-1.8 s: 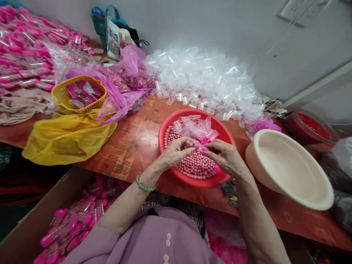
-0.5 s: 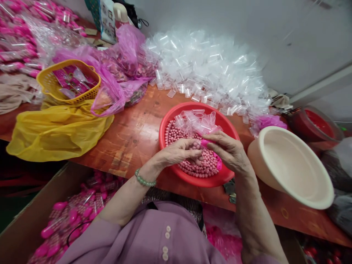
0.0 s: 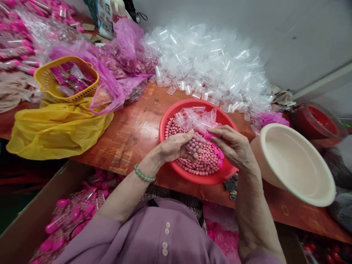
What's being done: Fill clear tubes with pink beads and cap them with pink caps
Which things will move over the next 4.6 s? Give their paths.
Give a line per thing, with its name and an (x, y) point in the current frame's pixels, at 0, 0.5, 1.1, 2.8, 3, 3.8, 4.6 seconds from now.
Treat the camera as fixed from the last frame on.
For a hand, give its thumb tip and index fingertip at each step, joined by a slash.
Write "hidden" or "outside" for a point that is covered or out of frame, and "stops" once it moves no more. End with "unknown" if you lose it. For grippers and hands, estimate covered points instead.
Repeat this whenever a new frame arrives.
clear tube of pink beads: (193, 145) (195, 141) (193, 138) (188, 147) (184, 144) hidden hidden
pink cap: (208, 136) (200, 132) (197, 129) (189, 137) (184, 133) hidden hidden
left hand: (195, 130)/(202, 145) (201, 148)/(202, 143) (201, 146)/(201, 140) unknown
right hand: (209, 138)/(205, 131) (202, 131)/(201, 126) (199, 128)/(199, 126) (182, 149)/(186, 128) (181, 148)/(182, 124) (197, 146)/(197, 141) (179, 151)/(174, 147)

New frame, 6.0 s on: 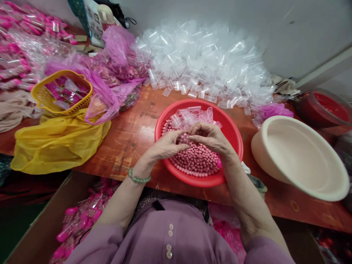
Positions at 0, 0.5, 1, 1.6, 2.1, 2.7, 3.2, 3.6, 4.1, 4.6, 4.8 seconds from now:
pink cap: hidden hidden hidden (195, 150) (196, 154) (194, 150) (206, 131) (193, 127) (204, 131) (187, 127) (186, 128)
left hand: (191, 147)/(194, 139) (197, 151)/(192, 147) (197, 146)/(195, 141) (195, 140)/(185, 135) (196, 144)/(187, 137) (196, 147)/(193, 131) (191, 141)/(194, 137) (191, 145)/(193, 141) (193, 141)/(193, 139) stops
right hand: (190, 137)/(193, 137) (215, 141)/(212, 141) (216, 148)/(214, 143) (193, 147)/(188, 140) (195, 160)/(192, 145) (192, 155)/(192, 145) (203, 133)/(207, 128) (190, 129)/(193, 122) (202, 133)/(204, 127) (187, 127)/(191, 123) (187, 127)/(190, 124)

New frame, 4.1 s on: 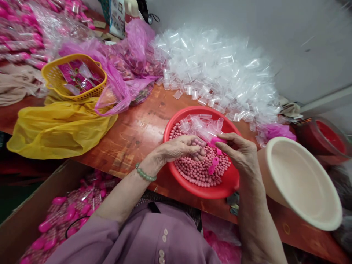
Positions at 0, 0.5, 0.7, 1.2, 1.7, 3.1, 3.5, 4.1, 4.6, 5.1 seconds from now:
pink cap: (216, 142) (200, 135) (198, 135) (198, 134) (196, 136) hidden hidden hidden hidden hidden
clear tube of pink beads: hidden hidden hidden hidden hidden hidden (193, 136) (191, 149) (190, 160) (199, 167)
right hand: (214, 143)/(217, 137) (201, 135)/(204, 132) (200, 135)/(203, 132) (188, 149)/(197, 129) (191, 149)/(194, 129) (194, 140)/(196, 135) (193, 140)/(190, 135) (188, 151)/(192, 153) (189, 167)/(193, 168) (190, 166)/(194, 167)

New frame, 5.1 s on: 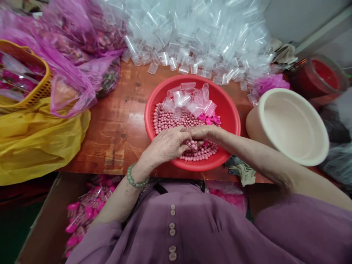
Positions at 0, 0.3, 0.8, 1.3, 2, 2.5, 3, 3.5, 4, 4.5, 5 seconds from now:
clear tube of pink beads: (191, 144) (184, 135) (185, 127) (181, 127) (179, 121) (179, 124) (176, 122) (183, 126) (184, 128) (184, 125) (185, 121)
pink cap: hidden hidden hidden hidden (201, 108) (197, 112) (191, 120) (188, 111) (186, 116) (199, 109) (200, 103)
left hand: (191, 145)/(190, 142) (188, 139)/(187, 138) (193, 135)/(187, 133) (188, 139)/(185, 122) (190, 131)/(181, 124) (199, 129)/(190, 126) (193, 130)/(193, 125) (186, 129)/(191, 125) (191, 129)/(190, 127) (190, 135)/(193, 122) (192, 120)/(191, 116)
right hand: (183, 145)/(187, 144) (184, 134)/(183, 134) (194, 130)/(184, 120) (196, 137)/(192, 136) (197, 115)/(196, 112) (196, 113)/(191, 105) (191, 123)/(185, 115) (189, 111)/(188, 105) (189, 116)/(184, 114) (197, 108)/(196, 103) (201, 102)/(201, 98)

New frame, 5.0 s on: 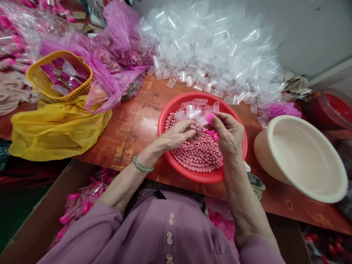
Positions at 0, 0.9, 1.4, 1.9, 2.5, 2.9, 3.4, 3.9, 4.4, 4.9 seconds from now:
clear tube of pink beads: (194, 132) (197, 132) (192, 132) (191, 133) (190, 133) (188, 135) (186, 134) (186, 136) stops
pink cap: (210, 119) (212, 120) (194, 119) (193, 122) (193, 124) (191, 125) (188, 123) (188, 125) (193, 128) (189, 130)
left hand: (201, 132)/(200, 129) (198, 142)/(208, 126) (196, 141)/(203, 133) (199, 138)/(198, 133) (200, 139)/(196, 136) (199, 136)/(196, 134) (191, 112)/(199, 126) (188, 113)/(200, 125) (199, 138)/(191, 138) (198, 143)/(196, 139)
right hand: (211, 118)/(211, 115) (213, 118)/(212, 114) (195, 116)/(196, 114) (194, 121)/(194, 121) (191, 132)/(190, 125) (185, 139)/(188, 119) (183, 137)/(187, 115) (179, 140)/(182, 117) (194, 129)/(192, 123) (191, 130)/(188, 125)

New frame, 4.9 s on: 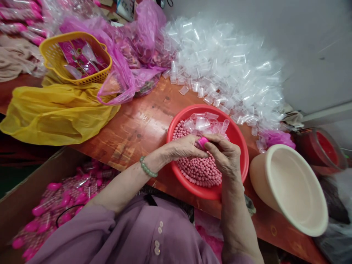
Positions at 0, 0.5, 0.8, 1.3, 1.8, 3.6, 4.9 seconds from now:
clear tube of pink beads: (198, 149) (198, 148) (198, 149) (196, 149) (194, 148) (193, 143) (194, 139)
pink cap: (202, 142) (201, 140) (201, 140) (199, 139) (196, 137) (197, 134) (199, 128)
left hand: (209, 158)/(207, 153) (204, 157)/(197, 151) (204, 158)/(197, 151) (204, 154)/(204, 153) (207, 152)/(202, 152) unknown
right hand: (204, 143)/(201, 137) (203, 143)/(202, 141) (203, 144)/(201, 140) (187, 154)/(196, 131) (187, 152)/(195, 128) (186, 149)/(199, 125) (189, 149)/(202, 123)

